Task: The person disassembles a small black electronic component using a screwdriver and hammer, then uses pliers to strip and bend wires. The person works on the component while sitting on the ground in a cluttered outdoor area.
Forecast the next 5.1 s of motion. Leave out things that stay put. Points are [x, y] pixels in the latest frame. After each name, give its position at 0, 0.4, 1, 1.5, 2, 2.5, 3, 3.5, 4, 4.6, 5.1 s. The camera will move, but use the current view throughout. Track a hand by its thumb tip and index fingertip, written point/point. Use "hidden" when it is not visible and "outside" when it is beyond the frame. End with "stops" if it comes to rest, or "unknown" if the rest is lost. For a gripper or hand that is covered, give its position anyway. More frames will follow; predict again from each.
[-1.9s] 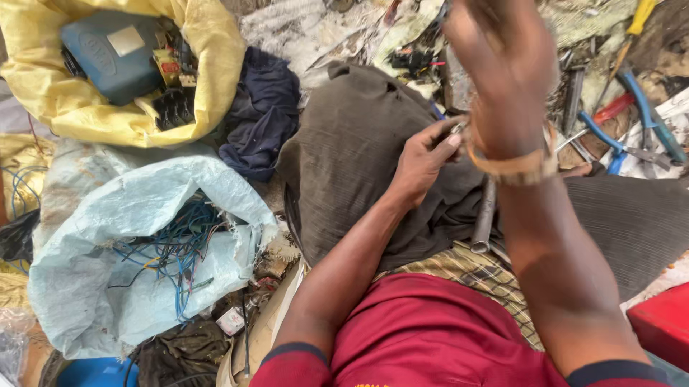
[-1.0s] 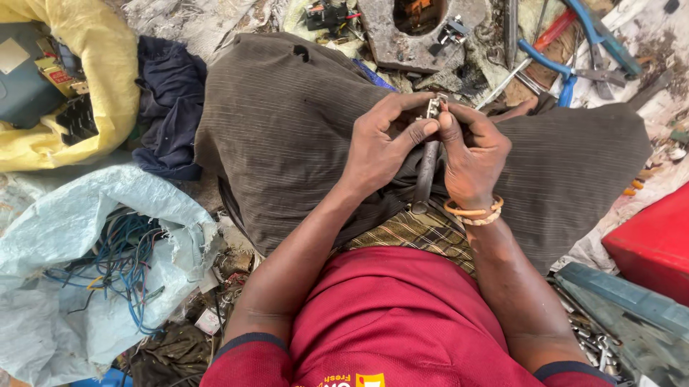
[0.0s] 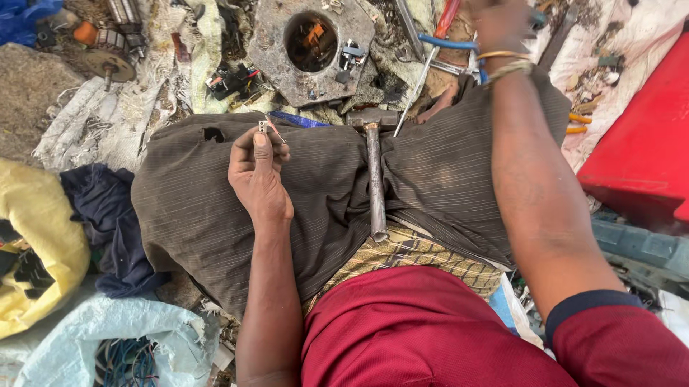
yellow-handled pliers: [580, 117] [580, 117] [565, 139] [607, 108] [378, 193] [373, 193] [376, 189] [365, 213] [380, 198] [353, 212] [362, 160]
small metal contact piece with copper wire: [267, 129] [263, 131] [329, 130] [355, 150] [297, 135] [304, 126] [309, 119] [303, 147] [323, 124] [69, 260] hidden
left hand: [260, 139]/[264, 132] [256, 140]/[258, 134] [324, 151]/[317, 134] [341, 173]/[339, 157] [289, 148]/[283, 130] [302, 146]/[294, 129] [316, 142]/[305, 99] [273, 123]/[298, 111] [313, 141]/[315, 128] [20, 252]/[3, 243] unknown

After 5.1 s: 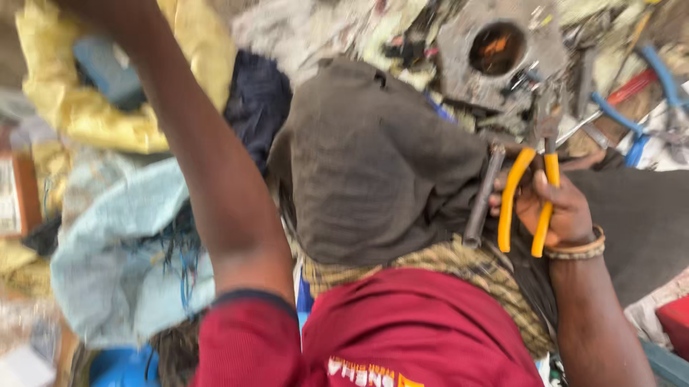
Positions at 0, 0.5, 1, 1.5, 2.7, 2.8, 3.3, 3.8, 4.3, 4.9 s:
yellow-handled pliers: [539, 159] [675, 125] [652, 122] [607, 132] outside outside [616, 143] outside [614, 110] [573, 105]
metal component with copper coil: [524, 77] [524, 77] [515, 80] [462, 72] [484, 80] [477, 72] [502, 78] [507, 83] [495, 68] [498, 60]
right hand: [542, 174]/[512, 148] [675, 108]/[665, 103] [642, 117]/[629, 113] [608, 103]/[640, 93] [544, 111]/[562, 91] [600, 93]/[609, 88] [603, 128]/[639, 127] [659, 130]/outside [544, 156]/[548, 111] [510, 155]/[516, 112]

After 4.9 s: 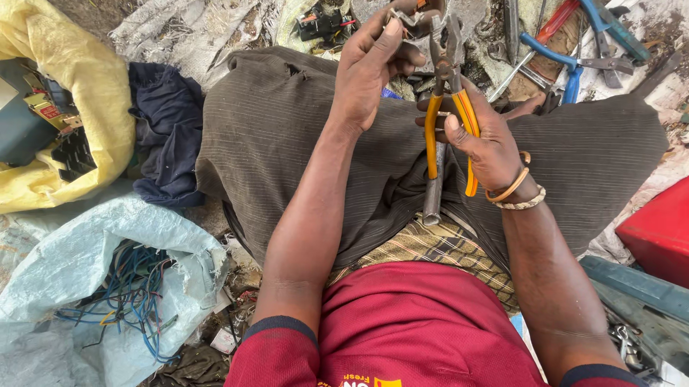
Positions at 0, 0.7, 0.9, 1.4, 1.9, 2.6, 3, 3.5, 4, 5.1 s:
yellow-handled pliers: [449, 102] [428, 101] [427, 104] [427, 117] [438, 117] [434, 118] [428, 126] [457, 147] [470, 123] [569, 38]
metal-handled hammer: [435, 185] [435, 185] [435, 185] [435, 185] [435, 185] [435, 185] [435, 185] [435, 185] [435, 185] [462, 146]
metal component with copper coil: [412, 20] [404, 28] [409, 23] [412, 29] [427, 33] [421, 33] [417, 32] [432, 50] [419, 46] [411, 46]
left hand: [390, 30]/[409, 5] [424, 47]/[414, 3] [417, 44]/[426, 13] [415, 52]/[425, 16] [412, 68]/[419, 15] [398, 46]/[414, 18] [398, 37]/[422, 39] [411, 45]/[430, 33] [405, 38]/[405, 20] [396, 52]/[398, 50]
right hand: [447, 120]/[446, 72] [419, 124]/[446, 71] [418, 126]/[445, 76] [422, 159]/[436, 96] [437, 153]/[425, 106] [433, 143]/[419, 124] [430, 145]/[416, 128] [491, 168]/[435, 141] [486, 130]/[464, 114] [461, 148]/[454, 142]

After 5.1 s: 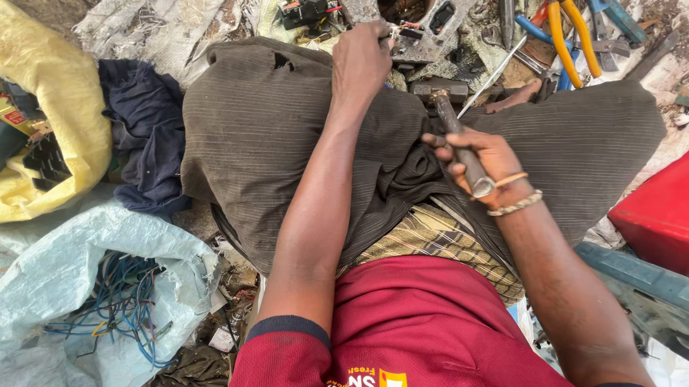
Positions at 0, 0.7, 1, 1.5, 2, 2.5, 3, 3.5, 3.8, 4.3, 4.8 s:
metal-handled hammer: [456, 137] [444, 82] [446, 87] [444, 92] [446, 99] [442, 104] [453, 92] [461, 99] [449, 134] [439, 150] [439, 150]
metal component with copper coil: [401, 30] [393, 34] [400, 33] [397, 39] hidden hidden hidden hidden [402, 31] [431, 62] [461, 82]
left hand: [385, 37]/[387, 34] [396, 42]/[389, 50] [396, 43]/[387, 47] [381, 44]/[386, 47] [383, 39]/[386, 40] [382, 44]/[386, 43] [385, 41]/[384, 42] [383, 42]/[384, 42] [398, 32]/[398, 30] [426, 56]/[423, 71] [463, 79]/[456, 75]
right hand: [455, 137]/[448, 131] [434, 123]/[464, 71] [441, 121]/[478, 74] [437, 123]/[464, 77] [437, 123]/[462, 77] [435, 128]/[454, 88] [443, 120]/[465, 77] [447, 128]/[466, 90] [444, 139]/[442, 119] [459, 110]/[485, 88] [463, 82]/[469, 79]

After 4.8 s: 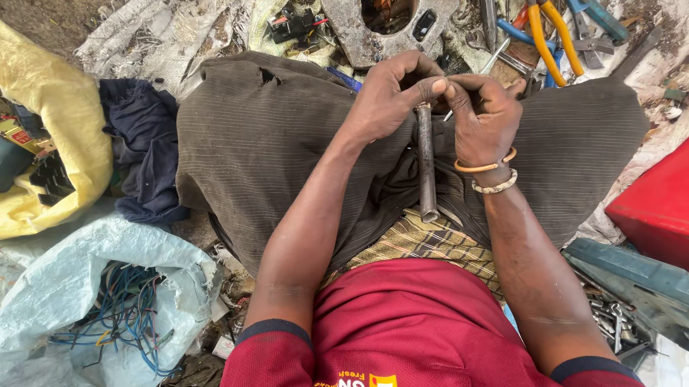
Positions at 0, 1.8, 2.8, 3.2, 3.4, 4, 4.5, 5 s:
metal component with copper coil: [444, 86] [424, 48] [443, 88] [449, 88] [443, 88] [451, 97] [462, 105] [452, 94]
left hand: [444, 83]/[439, 79] [415, 50]/[425, 37] [441, 101]/[436, 75] [444, 103]/[441, 75] [438, 100]/[436, 78] [441, 106]/[439, 102] [460, 118]/[449, 102] [441, 98]/[435, 84]

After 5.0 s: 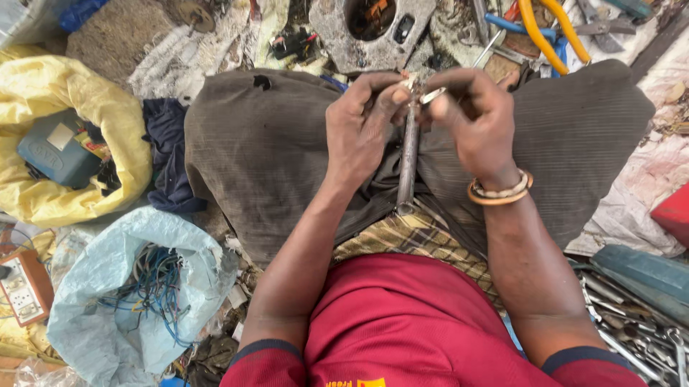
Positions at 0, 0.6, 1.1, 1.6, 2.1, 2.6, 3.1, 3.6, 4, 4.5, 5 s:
metal component with copper coil: [416, 88] [399, 92] [399, 101] [407, 95] [391, 101] [371, 96] [390, 99] [385, 97] [393, 103] stops
left hand: [402, 93]/[402, 81] [391, 84]/[395, 77] [389, 85]/[397, 80] [391, 94]/[400, 92] [376, 86]/[392, 85] [355, 74]/[369, 70] [374, 82]/[392, 84] [371, 81]/[383, 84] [384, 88]/[393, 88] [369, 82]/[389, 94] [380, 90]/[391, 90]
right hand: [425, 106]/[430, 95] [409, 106]/[416, 97] [406, 112]/[412, 103] [423, 86]/[425, 75] [407, 100]/[419, 95] [373, 138]/[384, 125] [403, 98]/[407, 94] [401, 110]/[406, 110] [408, 113]/[410, 97] [418, 88]/[410, 83] [405, 116]/[393, 129]

